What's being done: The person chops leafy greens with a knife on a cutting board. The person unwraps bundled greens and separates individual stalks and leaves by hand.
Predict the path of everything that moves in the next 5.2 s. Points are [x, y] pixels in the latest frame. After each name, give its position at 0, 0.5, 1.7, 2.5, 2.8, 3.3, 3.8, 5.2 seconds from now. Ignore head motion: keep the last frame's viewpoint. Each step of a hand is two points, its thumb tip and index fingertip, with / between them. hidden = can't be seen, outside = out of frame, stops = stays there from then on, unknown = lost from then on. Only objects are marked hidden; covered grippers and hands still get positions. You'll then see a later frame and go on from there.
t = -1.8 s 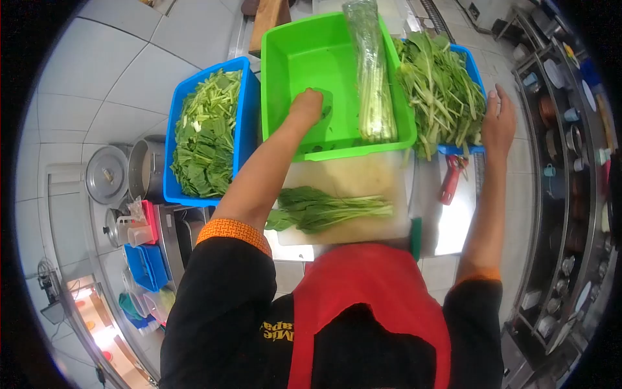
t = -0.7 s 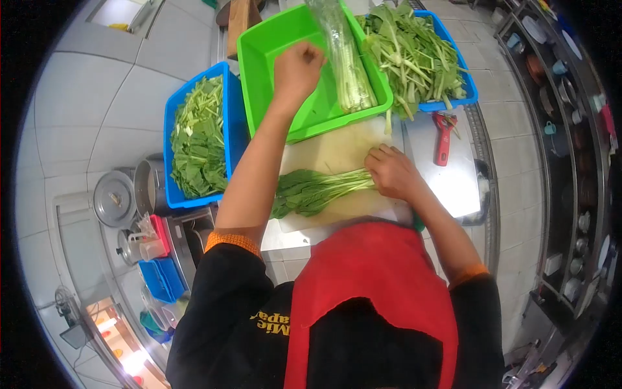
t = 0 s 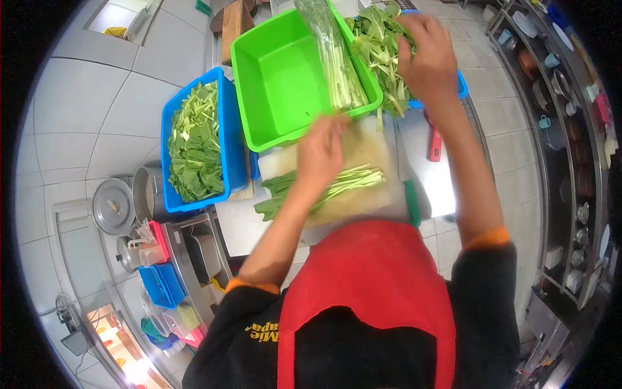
bunch of leafy greens: [330, 186] [316, 193] [313, 194] [312, 194] [312, 195] [309, 197] [307, 197] [304, 195]
green-handled kitchen knife: [405, 168] [405, 168] [393, 196] [370, 178] [380, 208] [410, 212] [419, 173] [419, 173]
left hand: [342, 130]/[343, 114] [358, 184]/[355, 163] [363, 184]/[357, 163] [361, 182]/[356, 165] [360, 180]/[354, 165] [360, 180]/[353, 160] [355, 187]/[347, 162] [350, 184]/[346, 162]
right hand: [410, 34]/[404, 18] [357, 172]/[361, 162] [401, 226]/[409, 209] [382, 211]/[387, 210] [385, 240]/[393, 239] [411, 236]/[418, 223] [372, 187]/[373, 161] [396, 32]/[410, 29]

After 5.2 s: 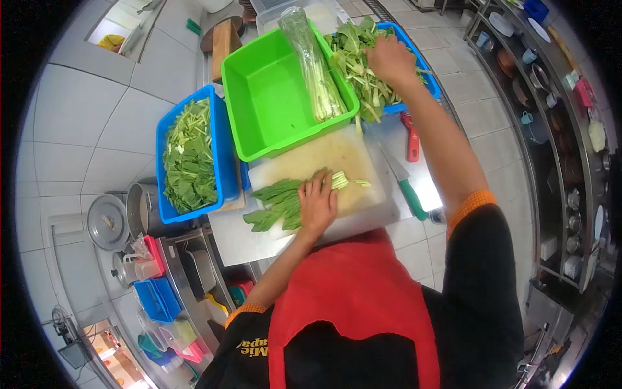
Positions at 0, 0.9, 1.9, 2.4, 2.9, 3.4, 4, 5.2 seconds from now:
bunch of leafy greens: [292, 200] [289, 202] [283, 200] [285, 201] [286, 202] [284, 202] [276, 204] [291, 199]
green-handled kitchen knife: [398, 172] hidden [363, 193] [329, 208] [329, 194] [348, 241] [305, 197] [291, 200]
left hand: [334, 188]/[329, 168] [333, 188]/[328, 169] [327, 199]/[319, 175] [327, 194]/[320, 175] [327, 193]/[321, 178] [325, 191]/[318, 177] [310, 199]/[305, 184] [289, 205]/[286, 188]
right hand: [368, 44]/[381, 40] [360, 152]/[359, 150] [380, 221]/[384, 207] [346, 239]/[354, 240] [349, 228]/[356, 225] [363, 274]/[373, 272] [329, 229]/[336, 224] [317, 233]/[323, 224]

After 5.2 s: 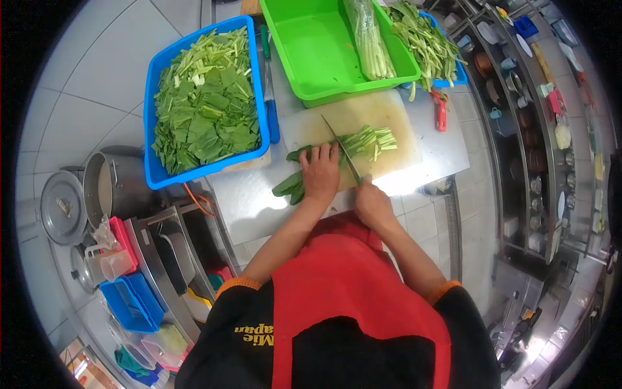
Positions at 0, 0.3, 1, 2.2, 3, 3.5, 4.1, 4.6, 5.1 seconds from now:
bunch of leafy greens: [338, 154] [341, 150] [356, 150] [360, 143] [360, 144] [361, 143] [358, 148] [359, 142] [362, 143]
green-handled kitchen knife: [344, 154] [366, 192] [379, 160] [364, 182] [349, 175] [359, 193] [348, 190] [347, 178] [373, 203]
left hand: [334, 161]/[335, 141] [328, 155]/[331, 139] [349, 170]/[343, 130] [330, 157]/[325, 145] [344, 177]/[336, 151] [327, 152]/[322, 143] [334, 186]/[328, 165] [339, 177]/[335, 163] [339, 168]/[333, 154]
right hand: [362, 192]/[367, 183] [380, 225]/[389, 225] [388, 191]/[395, 191] [372, 209]/[381, 208] [361, 205]/[368, 203] [373, 226]/[381, 225] [359, 218]/[368, 217] [359, 208]/[367, 207] [392, 231]/[397, 227]

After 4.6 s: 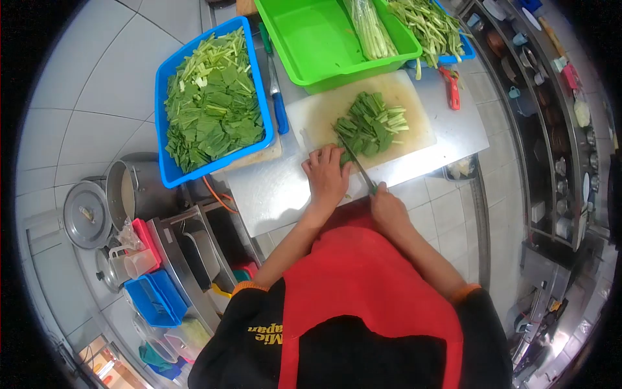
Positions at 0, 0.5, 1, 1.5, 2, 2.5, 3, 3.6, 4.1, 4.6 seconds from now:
bunch of leafy greens: [366, 125] [369, 125] [377, 121] [373, 122] [311, 73] hidden hidden hidden hidden hidden
green-handled kitchen knife: [358, 163] [387, 188] [445, 110] stops
left hand: [348, 162]/[343, 148] [347, 153]/[341, 140] [373, 151]/[349, 115] [373, 144]/[362, 110] [307, 93]/[295, 52] [206, 127]/[189, 98] [328, 110]/[328, 96] [263, 113]/[255, 104] [217, 174]/[205, 167] [344, 133]/[342, 124]
right hand: [373, 194]/[381, 193] [409, 217]/[415, 212] [451, 144]/[456, 119] [389, 145]/[373, 111] [327, 86]/[309, 56] [362, 77]/[353, 72] [374, 138]/[374, 127] [346, 85]/[356, 91] [259, 60]/[251, 55] [387, 133]/[389, 126]

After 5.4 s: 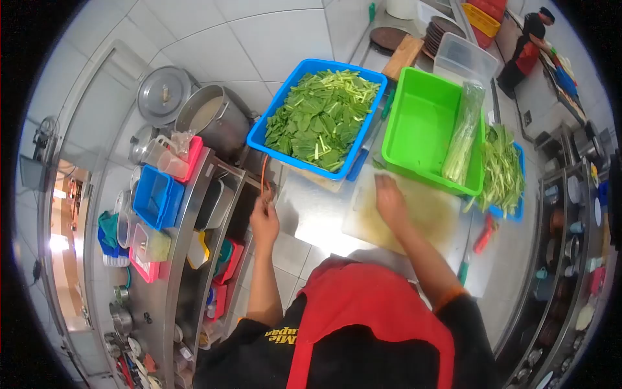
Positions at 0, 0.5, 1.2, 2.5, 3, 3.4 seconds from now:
left hand: [271, 201]/[269, 190] [297, 338]/[299, 340] [326, 347]/[327, 344] outside outside outside
right hand: [382, 186]/[379, 177] [364, 202]/[364, 196] [290, 292]/[296, 290] [302, 377]/[302, 372] [280, 363]/[281, 358] outside

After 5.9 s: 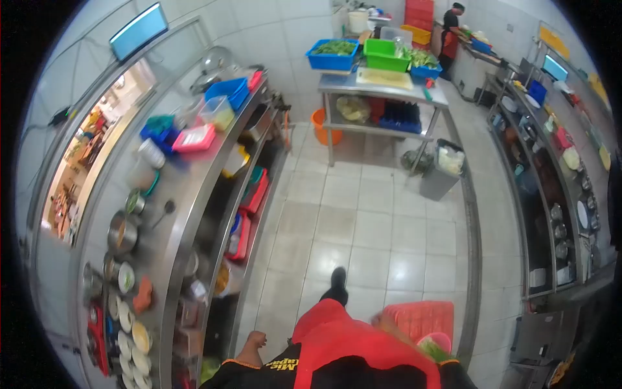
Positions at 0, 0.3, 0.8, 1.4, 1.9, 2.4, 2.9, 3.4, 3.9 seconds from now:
plastic-wrapped bundle of greens: [398, 47] [398, 47] [398, 47] [398, 47] [398, 47] [398, 47] [398, 47] [397, 49] [377, 43]
left hand: [268, 335]/[269, 336] [298, 229]/[298, 232] [360, 114]/[361, 116] [364, 64]/[363, 63] [363, 65]/[361, 63] [333, 43]/[334, 41] [333, 46]/[327, 41] [334, 47]/[328, 42] [346, 37]/[343, 32]
right hand: [373, 317]/[374, 317] [405, 304]/[407, 307] [423, 175]/[424, 179] [391, 79]/[389, 76] [356, 42]/[351, 36] [331, 43]/[329, 40] [347, 42]/[345, 40] [393, 59]/[400, 49] [381, 51]/[383, 47]

